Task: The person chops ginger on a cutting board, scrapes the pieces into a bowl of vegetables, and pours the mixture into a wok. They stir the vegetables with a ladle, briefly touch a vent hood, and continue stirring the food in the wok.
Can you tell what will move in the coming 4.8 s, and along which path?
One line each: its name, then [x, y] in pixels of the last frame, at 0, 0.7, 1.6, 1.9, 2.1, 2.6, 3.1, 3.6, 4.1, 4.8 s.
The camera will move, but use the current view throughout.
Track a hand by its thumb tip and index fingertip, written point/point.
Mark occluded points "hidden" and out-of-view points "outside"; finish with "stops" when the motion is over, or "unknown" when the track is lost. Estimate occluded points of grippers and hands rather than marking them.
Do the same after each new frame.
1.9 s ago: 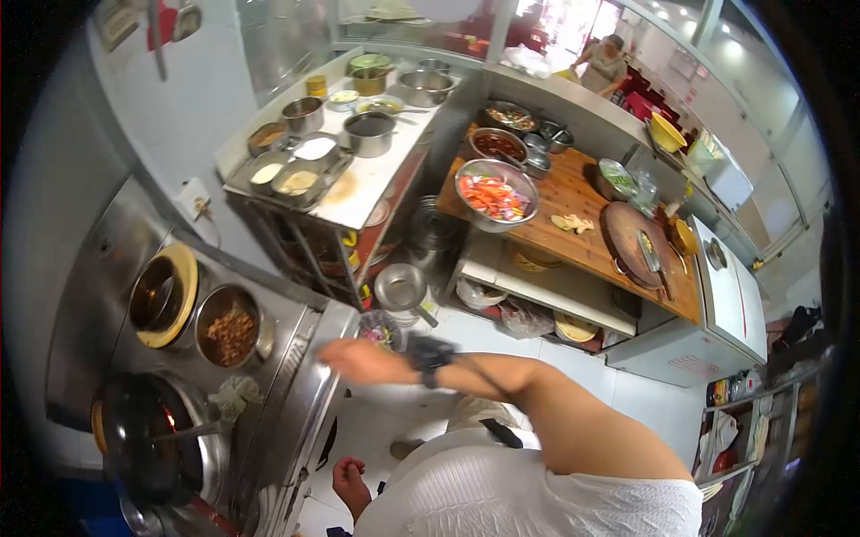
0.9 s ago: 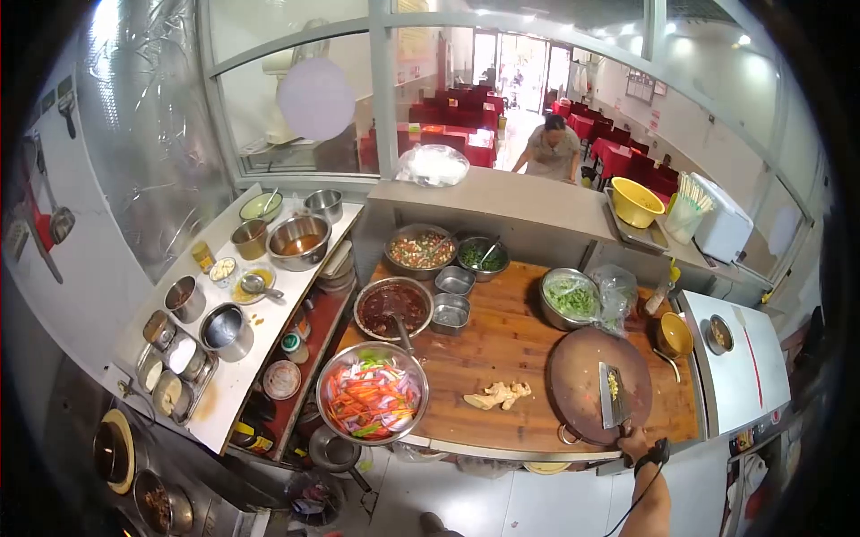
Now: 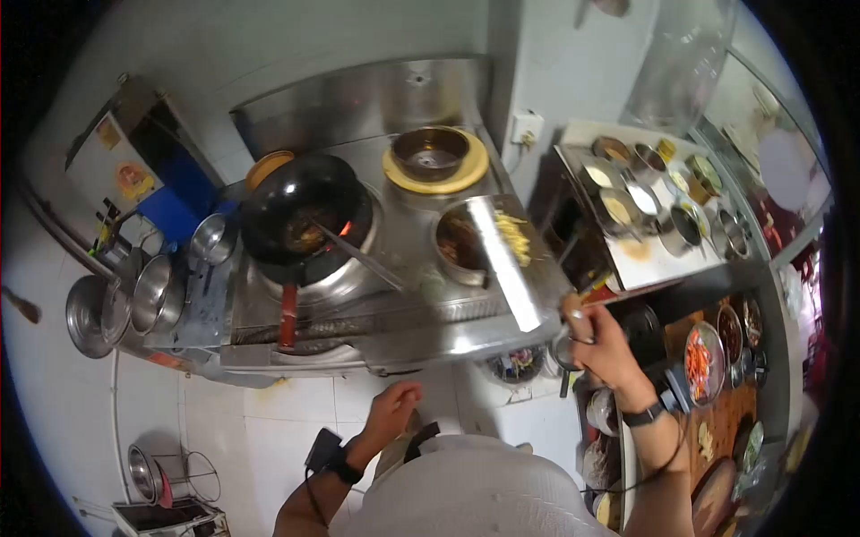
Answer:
steel cleaver: [511, 266] [296, 181] [669, 298] [725, 487] [715, 510] stops
large steel mixing bowl: [704, 362] [704, 362] [704, 362] [704, 362] [704, 362] [700, 371] [469, 397] [219, 408] [208, 389] [213, 244]
long metal ladle: [352, 252] [352, 252] [352, 252] [352, 252] [352, 252] [352, 252] [352, 252] [324, 234] [311, 229] [328, 226]
sliced mixed vegetables: [697, 362] [697, 362] [697, 362] [697, 362] [697, 362] [691, 372] [455, 393] [238, 409] [236, 390] [226, 250]
chopped ginger pieces: [512, 236] [301, 210] hidden hidden hidden hidden [304, 230] [304, 230] [295, 237] [307, 228]
left hand: [413, 396]/[418, 388] [289, 290]/[281, 266] [295, 188]/[298, 165] [484, 313]/[479, 308] [631, 385]/[630, 375] [681, 392]/[681, 386] [449, 460]/[448, 427] [233, 457]/[233, 430] [229, 439]/[231, 411] [220, 287]/[205, 273]
right hand: [572, 348]/[577, 326] [330, 203]/[333, 190] [643, 366]/[657, 364] [703, 491]/[702, 496] [705, 508]/[704, 509] [675, 507]/[682, 505] [599, 385]/[600, 375] [376, 276]/[377, 265] [346, 263]/[354, 263] [382, 283]/[386, 264]

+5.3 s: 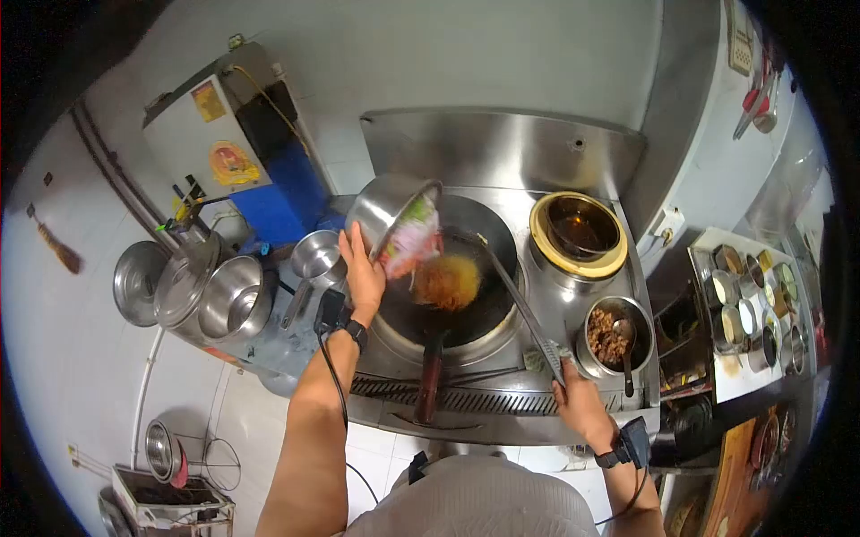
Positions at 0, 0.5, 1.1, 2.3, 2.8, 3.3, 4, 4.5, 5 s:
large steel mixing bowl: [395, 224] [408, 195] [431, 226] [414, 273] [474, 298] [414, 264] [516, 422] [300, 402] [258, 373]
long metal ladle: [515, 295] [503, 286] [527, 302] [497, 321] stops
sliced mixed vegetables: [414, 242] [463, 288] stops
left hand: [373, 260]/[356, 223] [370, 242]/[373, 199] [379, 274]/[385, 228] [399, 343]/[383, 316] [395, 359]/[388, 341] [362, 319]/[357, 302] [434, 451]/[453, 432] [296, 438]/[313, 413] [266, 410]/[281, 396]
right hand: [557, 383]/[565, 358] [574, 383]/[571, 351] [594, 381]/[589, 354] [536, 350]/[535, 347] [532, 265]/[547, 251] [493, 362]/[499, 355] outside/[498, 536] outside [460, 529]/[462, 527]

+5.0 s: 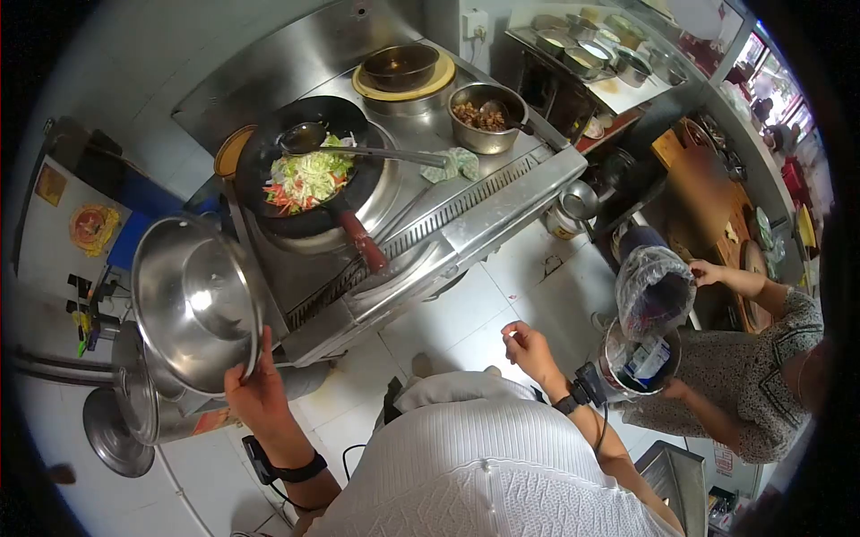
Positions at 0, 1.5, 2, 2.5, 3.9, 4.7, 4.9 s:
large steel mixing bowl: [198, 305] [503, 221] [651, 266] [706, 245] [777, 335] hidden hidden
left hand: [239, 360]/[242, 335] [456, 312]/[462, 292] [611, 313]/[610, 287] [677, 213]/[676, 211] [718, 244]/[715, 242] [535, 354]/[531, 347] [470, 400]/[465, 394]
right hand: [506, 338]/[504, 336] [593, 349]/[589, 332] [667, 328]/[660, 319] [714, 285]/[713, 286] [746, 341]/[746, 341] [580, 218]/[576, 216] [447, 133]/[429, 118]

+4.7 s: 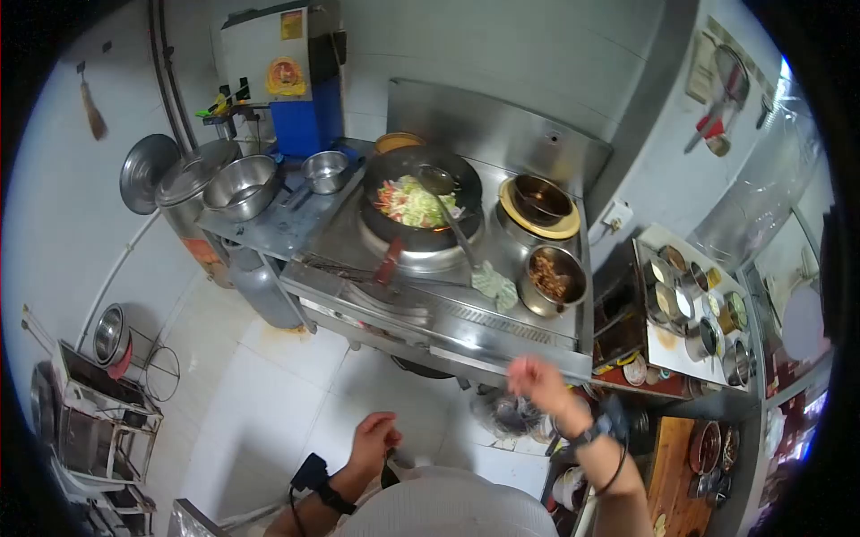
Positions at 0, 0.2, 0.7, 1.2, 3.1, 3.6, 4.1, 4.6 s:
long metal ladle: [450, 222] [450, 222] [443, 210] [417, 189] hidden hidden [407, 198] [407, 214]
left hand: [391, 424]/[395, 419] [326, 397]/[328, 391] [279, 336]/[282, 334] [388, 271]/[388, 268] unknown
right hand: [517, 378]/[514, 373] [479, 236]/[482, 220] [463, 237]/[456, 243] [458, 241]/[460, 221] unknown

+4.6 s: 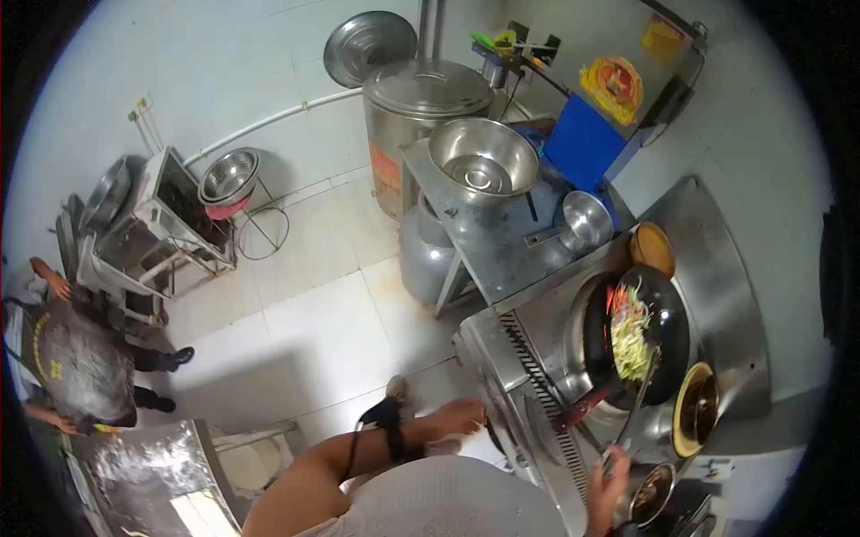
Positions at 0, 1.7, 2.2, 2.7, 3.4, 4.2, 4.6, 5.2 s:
long metal ladle: [637, 403] hidden hidden hidden [630, 338] [655, 381] [671, 369] [686, 436]
sliced mixed vegetables: [629, 330] [629, 330] [629, 330] [629, 330] [629, 330] [627, 335] [629, 340] [639, 350]

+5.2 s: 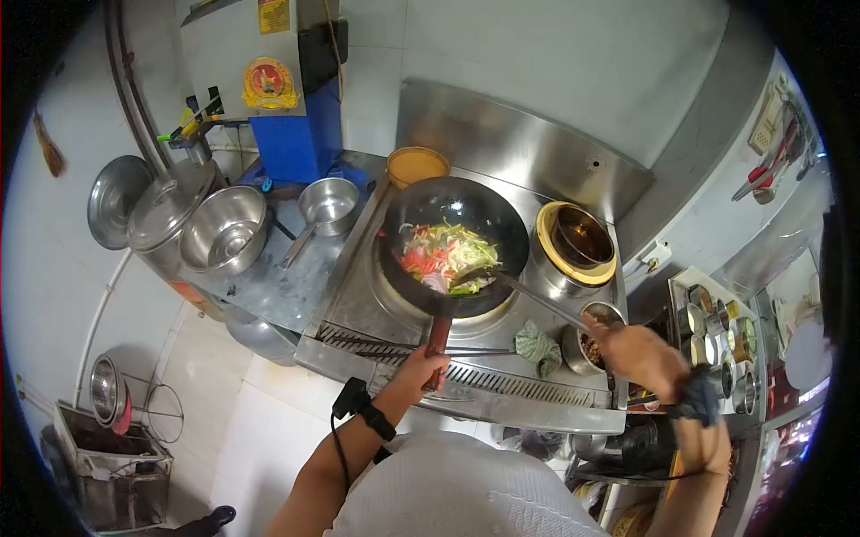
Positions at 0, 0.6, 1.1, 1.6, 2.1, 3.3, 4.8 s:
long metal ladle: [531, 294] [502, 286] [510, 279] [471, 277] [538, 270] [512, 267] [473, 302]
sliced mixed vegetables: [447, 258] [438, 242] [436, 241] [428, 257] [441, 247] [442, 242] [419, 246]
right hand: [611, 340]/[589, 313] [513, 319]/[515, 303] [536, 338]/[536, 314] [527, 362]/[529, 334] [557, 311]/[557, 283] [576, 314]/[561, 285] [501, 320]/[502, 318]

